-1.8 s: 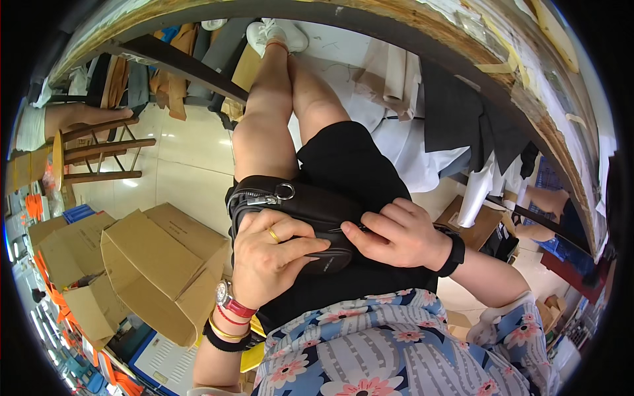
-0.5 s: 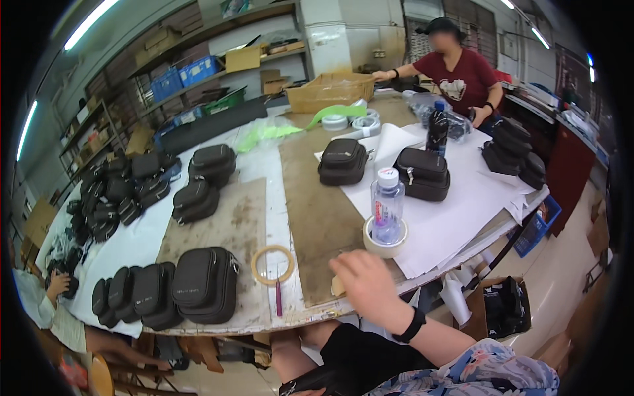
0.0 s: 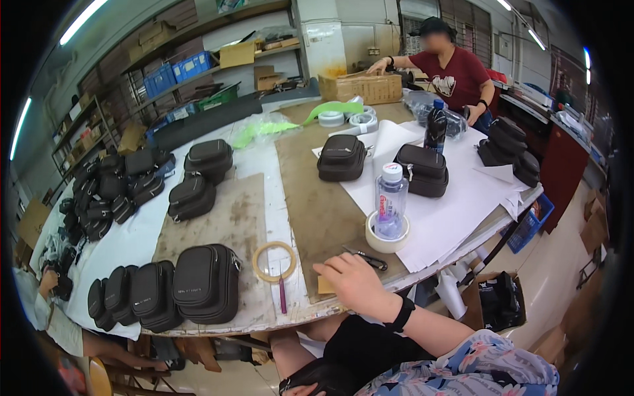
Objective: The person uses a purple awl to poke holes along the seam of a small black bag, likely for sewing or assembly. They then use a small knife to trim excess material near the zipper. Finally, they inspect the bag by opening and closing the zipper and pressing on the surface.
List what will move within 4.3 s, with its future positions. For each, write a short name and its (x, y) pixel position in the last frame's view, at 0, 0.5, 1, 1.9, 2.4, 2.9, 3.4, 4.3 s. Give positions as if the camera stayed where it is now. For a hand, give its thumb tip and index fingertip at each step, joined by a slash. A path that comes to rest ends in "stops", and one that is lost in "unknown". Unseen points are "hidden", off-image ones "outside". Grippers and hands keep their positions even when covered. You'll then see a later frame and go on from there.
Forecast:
small black zippered bag: (319, 377) (308, 363) (299, 343) (275, 282) stops
purple awl: (282, 290) (282, 290) (282, 286) (392, 265) (350, 251) (324, 245) (320, 265) (315, 261)
left hand: (325, 394)/(316, 385) (309, 392)/(299, 383) outside/(250, 392) (304, 317)/(300, 293) (296, 317)/(303, 296) (301, 309)/(304, 293) (301, 309)/(309, 296) (307, 311)/(306, 293)
right hand: (330, 283)/(318, 269) (319, 301)/(302, 281) (286, 316)/(278, 307) (376, 285)/(381, 278) (353, 299)/(351, 285) (329, 281)/(324, 280) (325, 292)/(322, 283) (324, 289)/(321, 279)

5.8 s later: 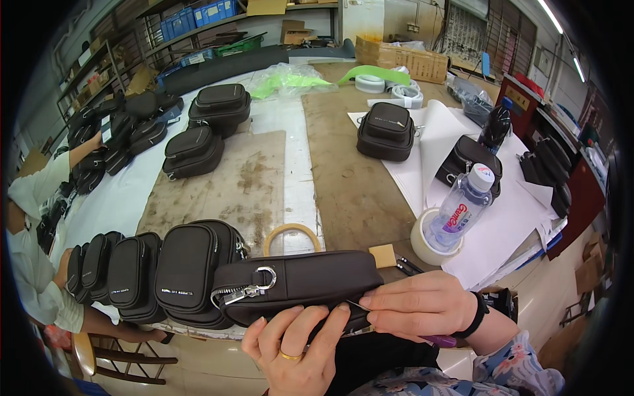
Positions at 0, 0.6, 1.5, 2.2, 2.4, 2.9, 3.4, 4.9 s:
small black zippered bag: (297, 289) (296, 287) (295, 284) (293, 284) (298, 283) (297, 270) (295, 271) (307, 290)
purple awl: (418, 336) (418, 337) (415, 324) (420, 324) (435, 304) (414, 285) (412, 285) (412, 311)
left hand: (336, 330)/(343, 310) (336, 326)/(341, 306) (332, 323)/(338, 304) (332, 324)/(336, 306) (330, 329)/(336, 307) (320, 320)/(329, 300) (322, 320)/(330, 298) (332, 335)/(339, 320)
right hand: (376, 323)/(372, 316) (372, 319)/(368, 313) (378, 319)/(369, 306) (377, 314)/(372, 307) (406, 311)/(393, 305) (382, 297)/(376, 290) (380, 296)/(372, 289) (407, 317)/(394, 316)

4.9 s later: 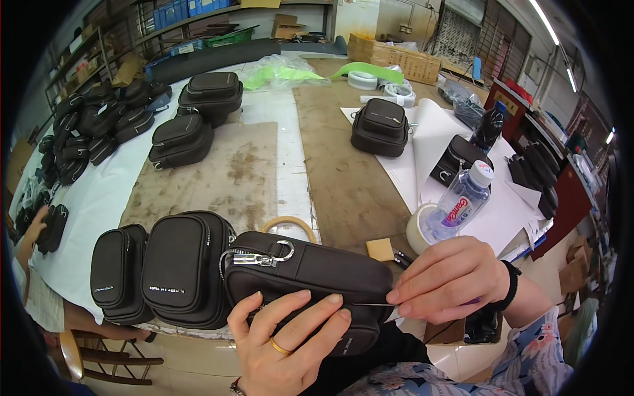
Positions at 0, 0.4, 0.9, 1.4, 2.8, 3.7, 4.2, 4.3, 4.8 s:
small black zippered bag: (309, 285) (309, 287) (308, 287) (311, 289) (307, 303) stops
purple awl: (421, 303) (422, 303) (413, 320) (412, 319) (404, 335) (406, 335) (403, 339) stops
left hand: (336, 331)/(344, 316) (331, 338)/(345, 317) (331, 339)/(344, 318) (336, 341)/(347, 321) (345, 348)/(349, 332) stops
right hand: (415, 310)/(404, 309) (421, 314)/(404, 310) (411, 319)/(399, 323) (418, 327)/(411, 326) (411, 339)/(401, 339) (411, 341)/(404, 338) (410, 344)/(402, 340) stops

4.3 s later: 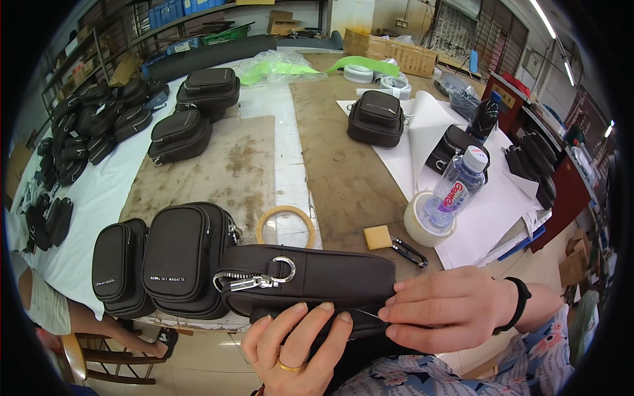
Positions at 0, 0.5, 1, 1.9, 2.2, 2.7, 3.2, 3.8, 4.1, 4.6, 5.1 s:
purple awl: (404, 326) (404, 324) (406, 321) (405, 324) (407, 321) (409, 314) (408, 314) (403, 317) (409, 308) (408, 307) (495, 319)
left hand: (346, 335)/(348, 319) (348, 334)/(350, 316) (342, 336)/(354, 321) (344, 332)/(352, 316) (345, 333)/(353, 316) (342, 336)/(354, 318) (342, 334)/(356, 318) (339, 330)/(351, 312) (339, 329)/(348, 312) (343, 330)/(341, 309) (338, 330)/(337, 309)
right hand: (405, 334)/(400, 327) (409, 333)/(401, 326) (411, 331)/(406, 326) (408, 326)/(397, 326) (411, 327)/(402, 326) (417, 328)/(409, 321) (417, 326)/(408, 321) (413, 314)/(400, 317) (417, 315)/(406, 317) (415, 317)/(407, 310) (443, 314)/(436, 290)

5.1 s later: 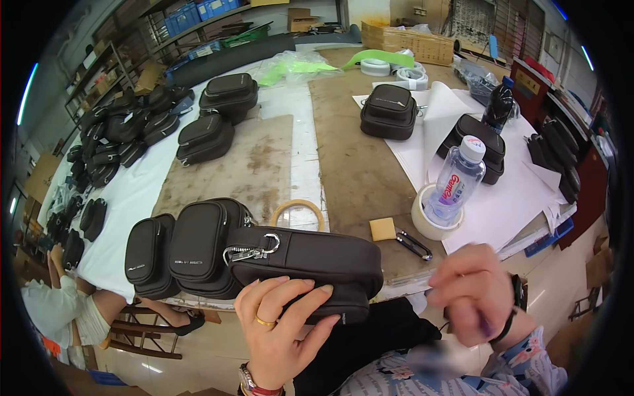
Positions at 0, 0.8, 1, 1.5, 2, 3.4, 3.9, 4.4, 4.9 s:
small black zippered bag: (305, 271) (313, 273) (316, 273) (315, 282) (306, 275) (304, 279) (307, 282) (306, 278) (305, 275)
purple awl: (477, 321) (397, 301) (397, 304) (393, 311) (469, 281) (404, 310) (406, 307) (398, 324) (381, 307)
left hand: (330, 315)/(327, 293) (321, 290)/(326, 280) (317, 293)/(327, 281) (329, 292)/(334, 288) (338, 314)/(330, 292) (353, 317)/(345, 305) (350, 318)/(347, 306) (349, 316)/(343, 302) (347, 314)/(342, 298)
right hand: (423, 308)/(415, 282) (364, 281)/(363, 254) (364, 284)/(366, 256) (364, 284)/(367, 259) (459, 269)/(421, 246) (373, 315)/(369, 304) (373, 314)/(370, 305) (378, 316)/(369, 307) (385, 314)/(369, 302)

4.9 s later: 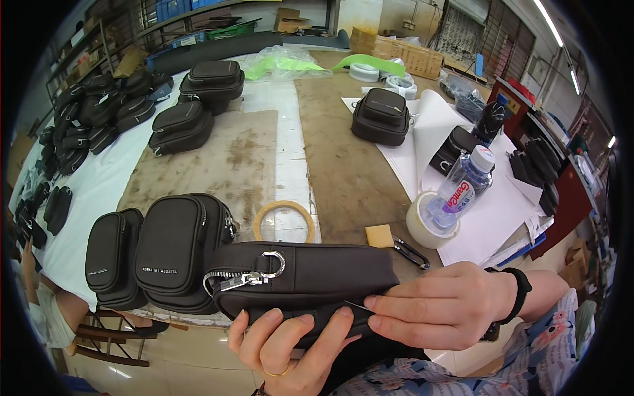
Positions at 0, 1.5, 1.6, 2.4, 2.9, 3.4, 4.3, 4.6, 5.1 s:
right hand: (400, 328)/(384, 317) (410, 330)/(399, 319) (410, 331)/(398, 319) (418, 334)/(399, 321) (416, 335)/(398, 323) (410, 331)/(398, 319) (416, 320)/(413, 310) stops

